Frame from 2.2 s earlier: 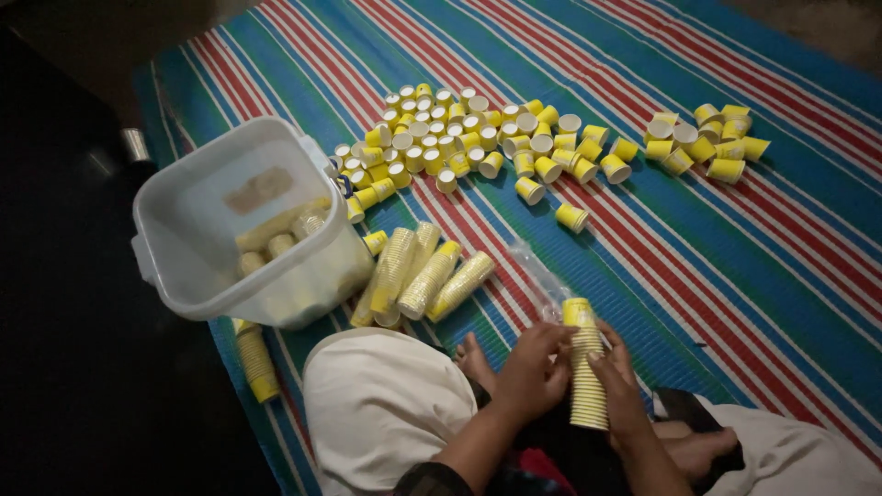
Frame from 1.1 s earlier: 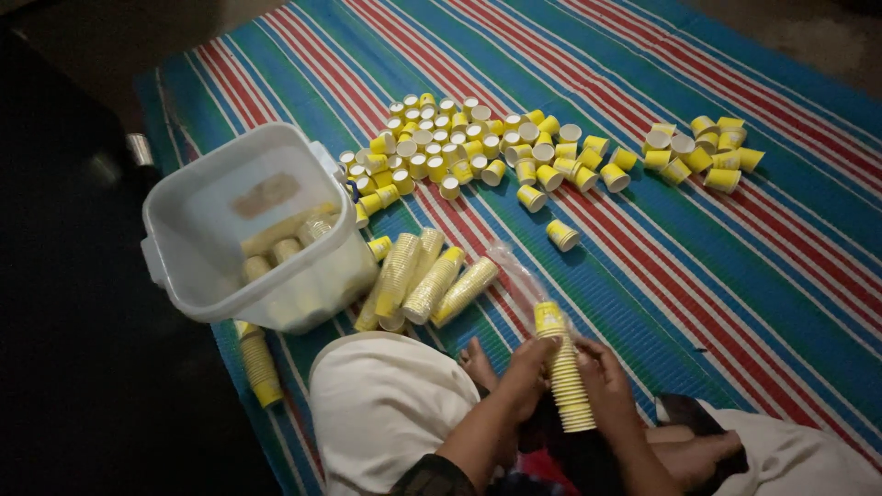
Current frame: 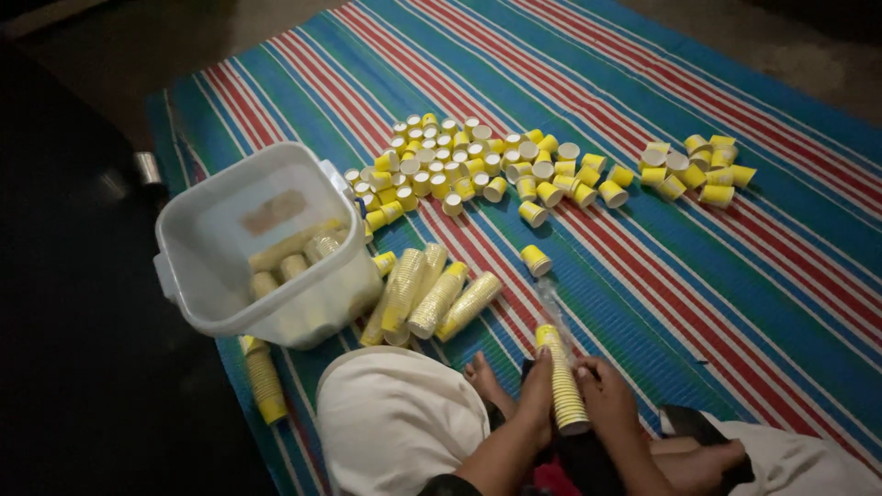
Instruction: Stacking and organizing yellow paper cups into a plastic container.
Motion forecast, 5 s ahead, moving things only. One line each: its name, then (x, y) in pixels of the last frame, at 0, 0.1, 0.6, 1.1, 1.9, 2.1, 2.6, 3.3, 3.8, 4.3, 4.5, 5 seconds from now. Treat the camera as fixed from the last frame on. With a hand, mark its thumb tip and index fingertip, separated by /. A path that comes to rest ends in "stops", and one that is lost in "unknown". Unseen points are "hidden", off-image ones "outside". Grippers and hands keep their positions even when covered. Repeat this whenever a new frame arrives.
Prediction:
stack of yellow paper cups: (561, 379) (562, 377) (555, 367) (539, 356) (581, 343) (580, 339) (573, 348) (574, 345) (559, 328) (562, 313) (560, 308) (524, 335)
clear plastic sleeve: (554, 317) (551, 315) (558, 319) (536, 326) (579, 333) (578, 335) (573, 348) (574, 345) (559, 328) (562, 313) (560, 308) (524, 335)
left hand: (544, 351)/(566, 360) (546, 353)/(568, 358) (539, 351)/(558, 358) (523, 351)/(543, 353) (578, 371)/(581, 374) (585, 381)/(586, 376) (594, 402)/(589, 395) (583, 374)/(586, 351) (577, 374)/(579, 359) (338, 289)/(351, 284) (413, 293)/(418, 285) (501, 311)/(483, 298)
right hand: (581, 368)/(578, 362) (581, 366)/(576, 361) (574, 372)/(574, 365) (548, 391)/(556, 361) (584, 365)/(606, 353) (584, 363)/(607, 353) (597, 374)/(606, 355) (588, 378)/(595, 351) (582, 376)/(581, 352) (584, 344)/(585, 343) (585, 330)/(579, 334) (583, 350)/(570, 346)

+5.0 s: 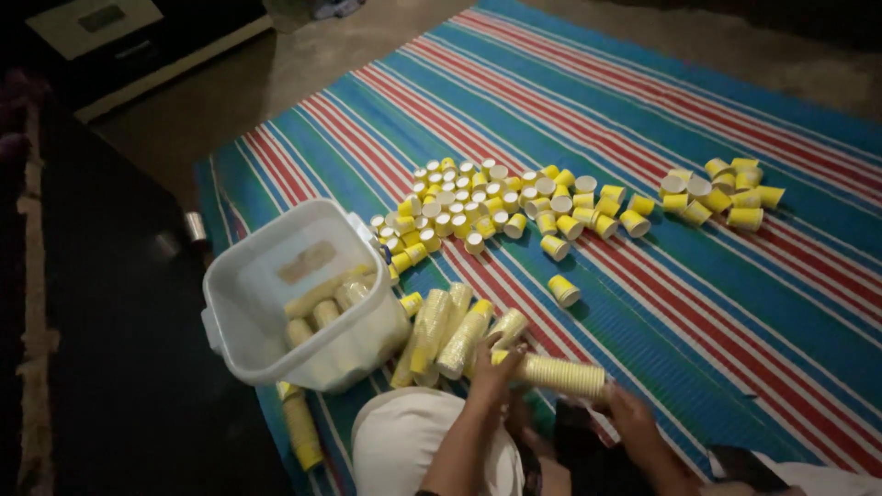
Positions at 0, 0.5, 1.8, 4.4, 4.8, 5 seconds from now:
stack of yellow paper cups: (549, 373) (552, 382) (625, 379) (679, 412) stops
clear plastic sleeve: (549, 373) (552, 382) (625, 379) (679, 412) stops
translucent plastic container: (305, 296) (305, 296) (305, 296) hidden (734, 381) (734, 381)
left hand: (522, 350)/(503, 337) (528, 368)/(521, 359) (312, 327)/(328, 328) unknown
right hand: (611, 387)/(599, 383) (601, 390)/(600, 381) (652, 403)/(671, 380) (677, 375)/(685, 356) (675, 375)/(686, 362) (677, 370)/(679, 349)

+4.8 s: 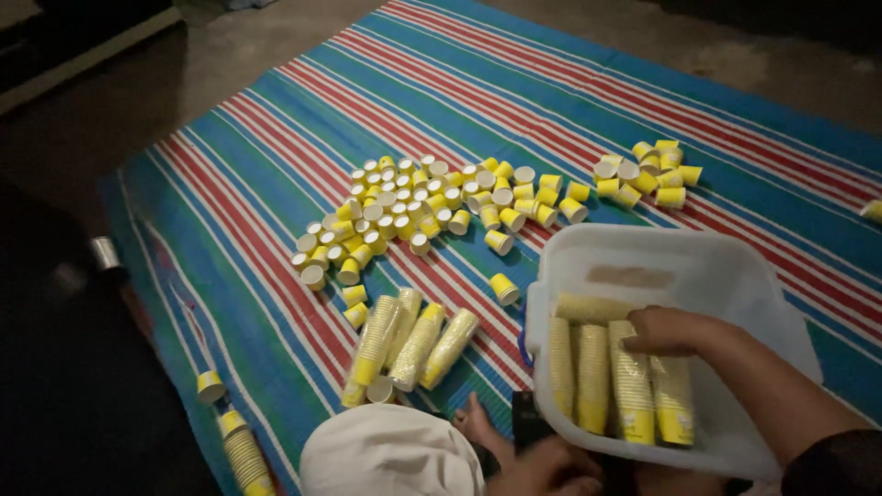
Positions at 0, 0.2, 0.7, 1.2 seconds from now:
wrapped stack of yellow cups: (449, 349) (449, 349) (460, 345) (468, 320)
left hand: (588, 492)/(588, 476) (487, 402)/(474, 376) (466, 366)/(447, 324) (483, 342)/(447, 306)
right hand: (623, 348)/(631, 333) (624, 342)/(625, 322) (627, 339)/(631, 310) (612, 314)/(605, 274)

